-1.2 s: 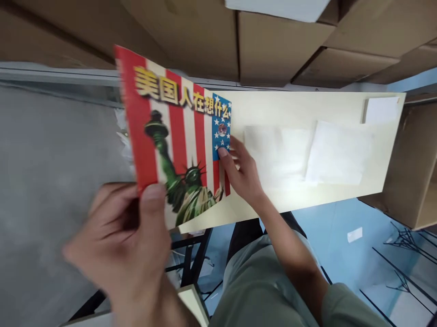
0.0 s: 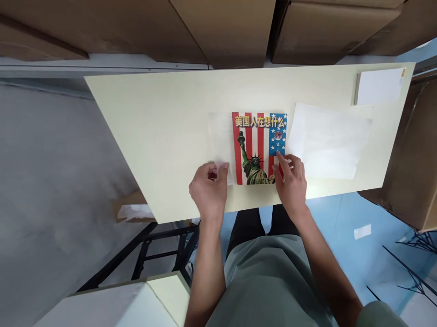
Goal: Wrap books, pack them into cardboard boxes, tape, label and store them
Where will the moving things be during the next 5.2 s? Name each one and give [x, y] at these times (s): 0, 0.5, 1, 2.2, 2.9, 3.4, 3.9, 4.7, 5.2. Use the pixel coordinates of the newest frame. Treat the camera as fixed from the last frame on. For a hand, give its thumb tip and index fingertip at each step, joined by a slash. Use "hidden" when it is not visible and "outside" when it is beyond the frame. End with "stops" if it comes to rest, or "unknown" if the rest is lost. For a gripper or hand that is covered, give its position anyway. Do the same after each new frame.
book with American flag cover: [259, 148] [262, 148] [326, 141] [323, 150] [359, 152] [315, 155] [155, 133] [135, 141] [150, 134]
translucent white wrapping paper: [294, 145] [295, 144] [320, 141] [315, 151] [345, 147] [308, 151] [160, 128] [123, 129] [63, 134]
left hand: [225, 165]/[219, 168] [241, 158]/[233, 153] [314, 166]/[312, 161] [321, 149]/[312, 156] [340, 154]/[330, 143] [310, 162]/[301, 154] unknown
right hand: [279, 167]/[275, 151] [280, 164]/[274, 152] [326, 157]/[314, 151] [330, 148]/[327, 145] [373, 152]/[359, 151] [334, 153]/[321, 149] [175, 136]/[186, 101] [140, 141]/[154, 101] outside

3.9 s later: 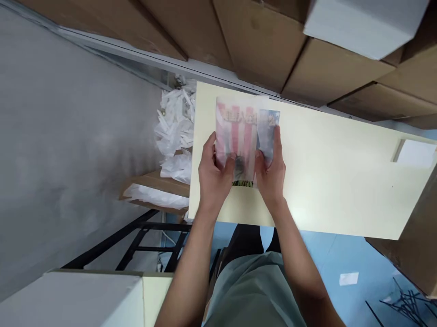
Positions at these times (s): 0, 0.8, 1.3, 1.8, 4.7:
book with American flag cover: [246, 144] [227, 143] [237, 139] stops
translucent white wrapping paper: [246, 139] [223, 135] [195, 133] stops
right hand: [260, 151]/[276, 127] [238, 148]/[254, 120] outside outside outside

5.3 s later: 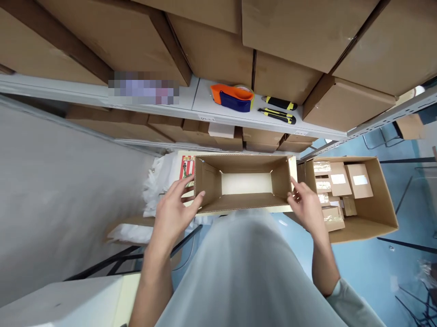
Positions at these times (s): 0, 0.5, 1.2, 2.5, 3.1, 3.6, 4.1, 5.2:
long brown cardboard box: [244, 182] [250, 183] [243, 181] [232, 169] stops
orange and blue tape dispenser with yellow roll: [232, 97] [232, 97] [232, 97] [232, 97] [221, 91] [215, 139] [223, 167] [235, 187]
left hand: [207, 193]/[197, 176] [222, 177]/[210, 166] [220, 176]/[211, 159] [203, 125]/[207, 129] [182, 133]/[188, 138] [136, 160]/[154, 151] [136, 178]/[145, 180] [160, 199]/[156, 208]
right hand: [289, 192]/[285, 179] [274, 176]/[276, 180] [273, 177]/[278, 173] [246, 119]/[248, 119] [225, 103]/[229, 97] [211, 160]/[227, 159] [221, 188]/[227, 180] [242, 205]/[237, 201]

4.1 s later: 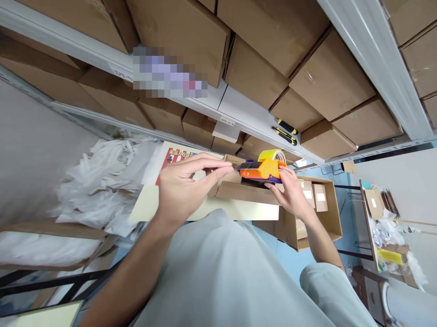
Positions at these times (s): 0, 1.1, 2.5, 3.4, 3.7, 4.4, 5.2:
orange and blue tape dispenser with yellow roll: [264, 169] [272, 186] [273, 190] [274, 191] [278, 190] [280, 192] [276, 192]
left hand: [231, 165]/[231, 167] [247, 184]/[250, 190] [257, 189]/[273, 196] [264, 190]/[271, 195] [272, 205]/[276, 199] [274, 202]/[279, 200] [267, 202]/[266, 200]
right hand: [266, 185]/[267, 180] [279, 200]/[278, 197] [279, 206]/[278, 201] [280, 207]/[279, 201] [283, 207]/[283, 202] [283, 210]/[283, 203] [279, 208]/[279, 204]

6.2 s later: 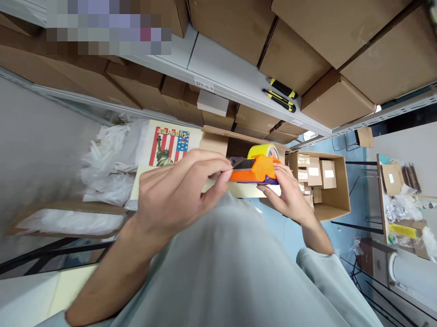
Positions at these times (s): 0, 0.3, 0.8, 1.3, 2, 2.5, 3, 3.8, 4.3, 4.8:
orange and blue tape dispenser with yellow roll: [257, 167] [255, 171] [254, 182] [262, 183] [271, 179] [272, 177] [274, 176] [268, 177] [257, 181] [255, 174]
right hand: [258, 187]/[259, 180] [258, 192]/[259, 184] [265, 196]/[258, 191] [268, 192]/[261, 187] [269, 186]/[269, 192] [273, 183]/[272, 189] [273, 182]/[271, 185] [274, 182]/[270, 182] [265, 183]/[258, 184] [261, 184]/[259, 182]

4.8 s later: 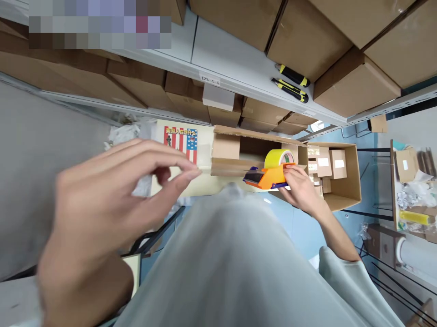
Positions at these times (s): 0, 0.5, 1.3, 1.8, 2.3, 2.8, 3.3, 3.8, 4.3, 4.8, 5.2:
long brown cardboard box: [251, 153] [251, 153] [251, 153] [251, 153] [251, 153] [251, 153] [256, 152] [254, 151] [261, 149] [268, 153] [266, 153]
orange and blue tape dispenser with yellow roll: [271, 173] [271, 145] [268, 139] [261, 142] [254, 144] [257, 147] [260, 148] [302, 151] [324, 152] [320, 155] [317, 157]
left hand: [198, 174]/[192, 174] [198, 151]/[195, 157] [201, 145]/[199, 150] [196, 141]/[197, 148] [200, 143]/[200, 147] [206, 148]/[198, 135] [250, 175]/[236, 130] [253, 167]/[236, 128] [257, 162]/[242, 124] [257, 173]/[246, 139] [289, 176]/[283, 145]
right hand: [278, 183]/[276, 181] [281, 154]/[293, 153] [275, 146]/[283, 148] [268, 147]/[277, 149] [259, 152]/[272, 151] [261, 155]/[270, 155] [262, 160]/[274, 156] [312, 159]/[315, 155] [332, 157]/[337, 158] [325, 159]/[327, 160] [324, 162]/[324, 163]

